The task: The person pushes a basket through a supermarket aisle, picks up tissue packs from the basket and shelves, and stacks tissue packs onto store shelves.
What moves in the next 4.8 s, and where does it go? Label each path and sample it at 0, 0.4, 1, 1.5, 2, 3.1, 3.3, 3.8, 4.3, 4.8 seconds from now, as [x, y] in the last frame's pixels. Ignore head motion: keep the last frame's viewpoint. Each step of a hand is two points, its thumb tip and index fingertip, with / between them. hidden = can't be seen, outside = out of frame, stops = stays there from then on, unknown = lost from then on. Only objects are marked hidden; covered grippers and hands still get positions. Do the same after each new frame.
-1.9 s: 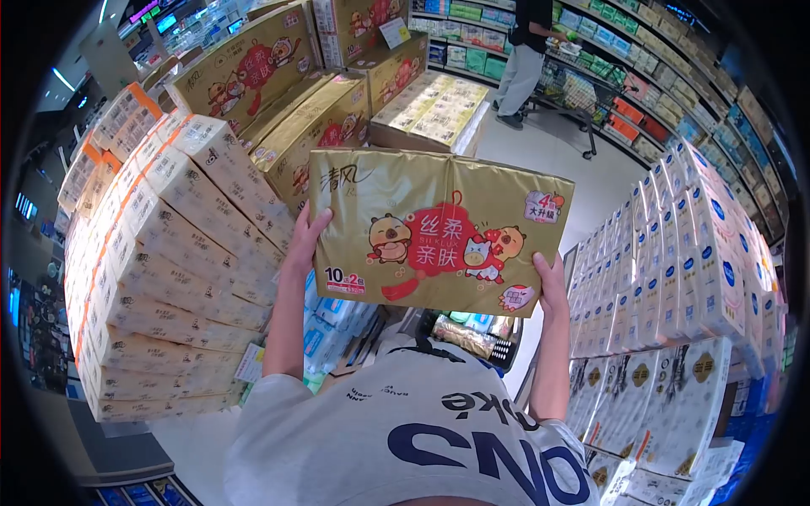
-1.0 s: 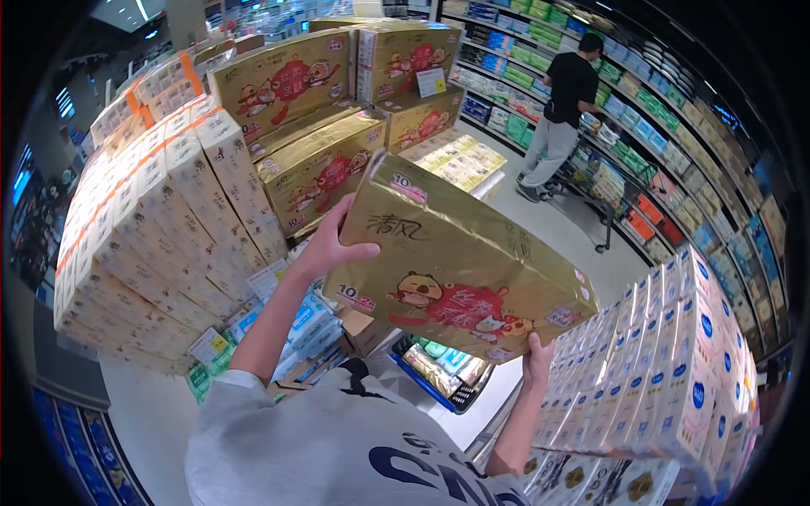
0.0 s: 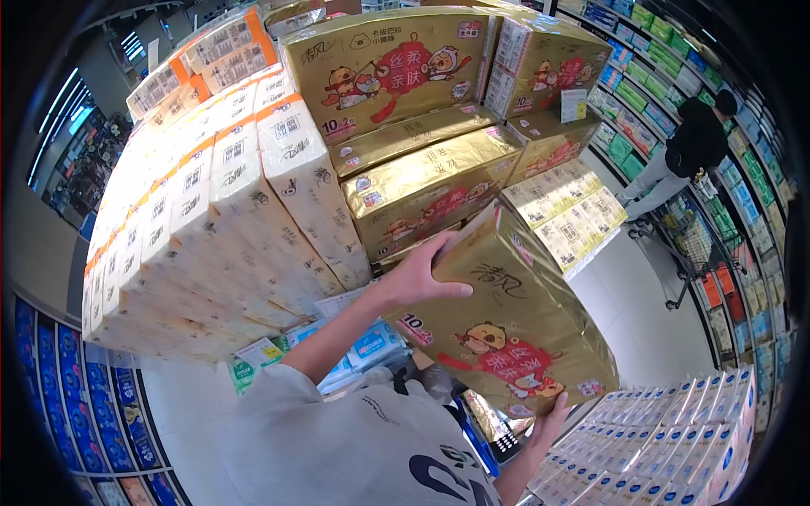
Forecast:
gold tissue multipack: [509, 316] [532, 308] [546, 225] [551, 271] [551, 284] [522, 306] [536, 298] [522, 300] [515, 267] [507, 260]
left hand: [470, 294]/[468, 241] [474, 286]/[473, 226] [341, 214]/[363, 194] [378, 233]/[403, 215] [392, 228]/[412, 215] [435, 219]/[442, 221] [418, 268]/[425, 221] [389, 295]/[390, 228] [364, 277]/[367, 214] [359, 269]/[364, 208]
right hand: [563, 393]/[570, 383] [592, 391]/[601, 382] [629, 307]/[677, 270] [618, 355]/[682, 318] [628, 361]/[677, 331] [611, 355]/[621, 349] [608, 381]/[626, 365] [607, 390]/[622, 362] [634, 362]/[634, 328] [644, 357]/[646, 319]

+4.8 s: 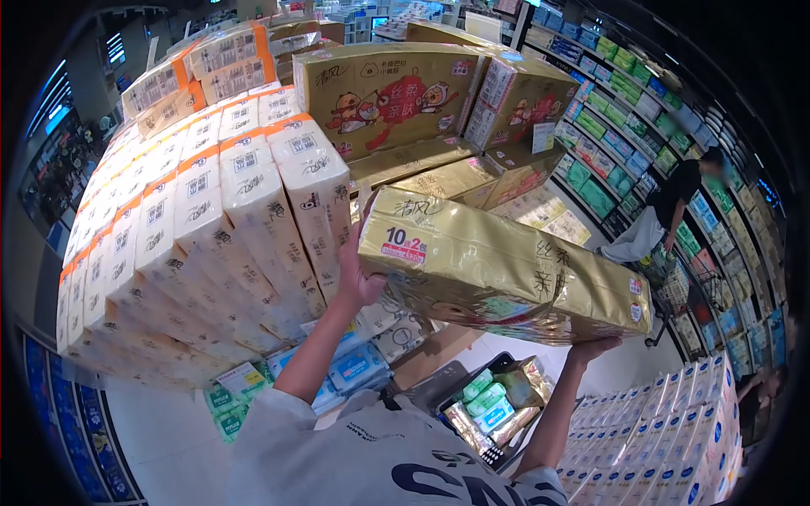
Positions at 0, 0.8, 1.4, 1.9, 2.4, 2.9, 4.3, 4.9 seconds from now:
gold tissue multipack: [500, 272] [439, 134] [412, 121] stops
black shopping basket with blue handle: [494, 409] [494, 409] [494, 409] [494, 409] [494, 409] [494, 409] [507, 426] [506, 410]
left hand: [384, 279]/[378, 226] [405, 140]/[354, 115] [363, 132]/[329, 73] [335, 121]/[312, 88] [387, 242]/[391, 199] [440, 435]/[458, 417] [454, 466]/[472, 447] [470, 462]/[471, 446]
right hand: [624, 345]/[620, 317] [561, 115]/[542, 115] [443, 128]/[467, 138] [422, 138]/[457, 129] [495, 238]/[483, 239] [480, 447]/[482, 445] [474, 485]/[477, 484] [471, 487]/[475, 485]

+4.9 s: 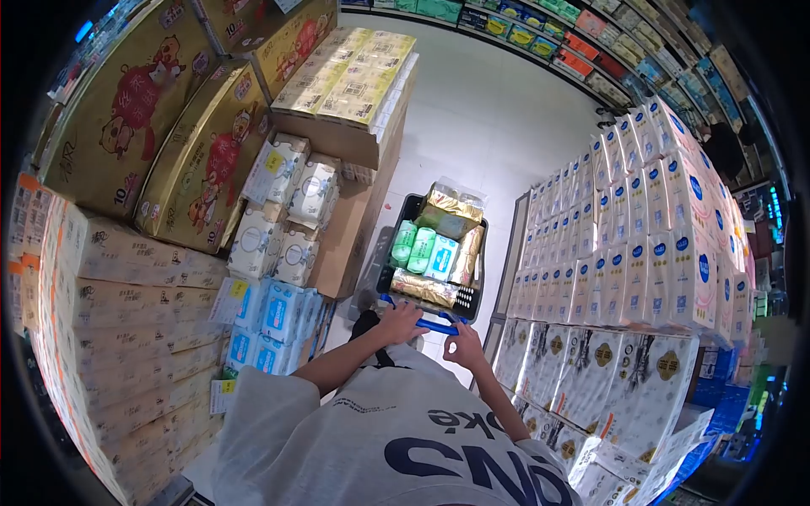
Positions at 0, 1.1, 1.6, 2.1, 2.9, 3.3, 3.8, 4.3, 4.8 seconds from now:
black shopping basket with blue handle: [432, 257] [436, 247] [446, 247] [448, 248] [444, 251] [443, 252] [438, 246] stops
left hand: [426, 332]/[418, 315] [426, 318]/[419, 304] [437, 311]/[428, 297] [466, 321]/[445, 305] [462, 325]/[437, 308] [464, 325]/[442, 308] [447, 296]/[435, 294] [435, 285]/[430, 280] [425, 280]/[421, 278]
right hand: [447, 355]/[449, 351] [454, 339]/[457, 335] [498, 301]/[501, 297] [513, 313]/[516, 310] [498, 305]/[494, 299] [489, 309]/[485, 303] [456, 295]/[458, 290] [419, 270]/[424, 259] [420, 276]/[427, 274]

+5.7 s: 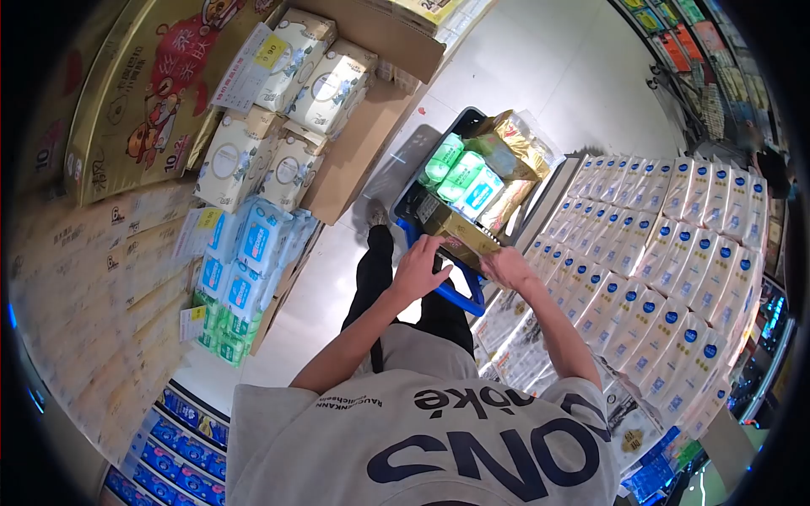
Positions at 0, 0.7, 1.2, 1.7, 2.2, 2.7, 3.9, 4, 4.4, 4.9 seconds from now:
gold tissue multipack: [461, 235] [614, 330] [707, 470] [555, 250] [585, 310] [521, 315] hidden hidden hidden hidden
left hand: [448, 266]/[441, 241] [548, 302]/[578, 225] [650, 440]/[717, 302] [430, 221]/[472, 191] [352, 247]/[407, 182] [246, 304]/[324, 218] [77, 250]/[111, 182] [62, 230]/[86, 168] [33, 208]/[58, 140] [39, 213]/[64, 158]
right hand: [483, 264]/[490, 264] [667, 380]/[678, 392] unknown

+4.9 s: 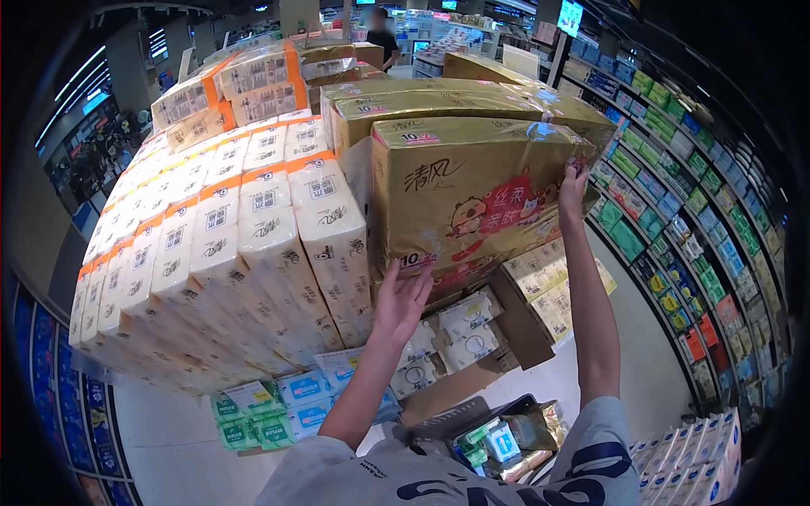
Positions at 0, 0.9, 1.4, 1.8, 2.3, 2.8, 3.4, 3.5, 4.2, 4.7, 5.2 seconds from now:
gold tissue multipack: [478, 196] [476, 211] [473, 209] [475, 210] [499, 226] [527, 303] [537, 352] [528, 360] [534, 343] [521, 372] [513, 325]
left hand: [395, 262]/[416, 261] [378, 278]/[411, 275] [375, 275]/[413, 275] [379, 272]/[419, 273] [384, 275]/[419, 272] [414, 321]/[430, 296] [432, 387]/[440, 329] [410, 377]/[428, 337] [478, 419]/[482, 393] [518, 412]/[517, 395] [518, 372]/[522, 353]
right hand: [570, 164]/[583, 161] [563, 183]/[576, 169] [562, 190]/[572, 184] [566, 201]/[573, 198] [612, 205]/[586, 196] [643, 285]/[622, 264] [639, 335]/[620, 317] [631, 341]/[605, 325] [609, 358]/[625, 270] [508, 407]/[531, 336] [648, 331]/[686, 290]

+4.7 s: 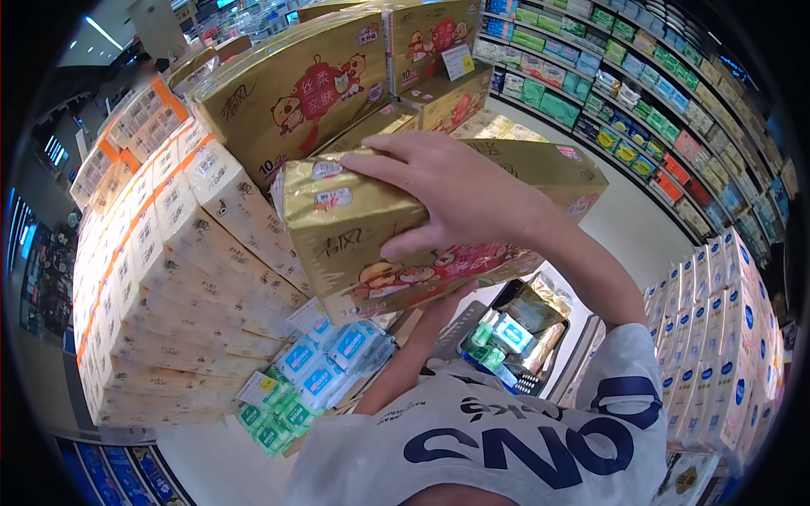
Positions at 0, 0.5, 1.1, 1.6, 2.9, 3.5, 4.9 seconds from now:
gold tissue multipack: [430, 228] [397, 186] [377, 128] [320, 124] [345, 109] [302, 102] [316, 110]
left hand: [473, 281]/[467, 266] [451, 240]/[448, 221] [425, 179]/[419, 166] [364, 136]/[381, 132] [292, 176]/[310, 174] [238, 123]/[198, 112] [249, 125]/[211, 93]
right hand: [390, 248]/[359, 163] [519, 116]/[541, 61] [469, 132]/[501, 118] [353, 113]/[380, 95] [342, 138]/[372, 110] [337, 90]/[358, 57] [343, 139]/[361, 82]

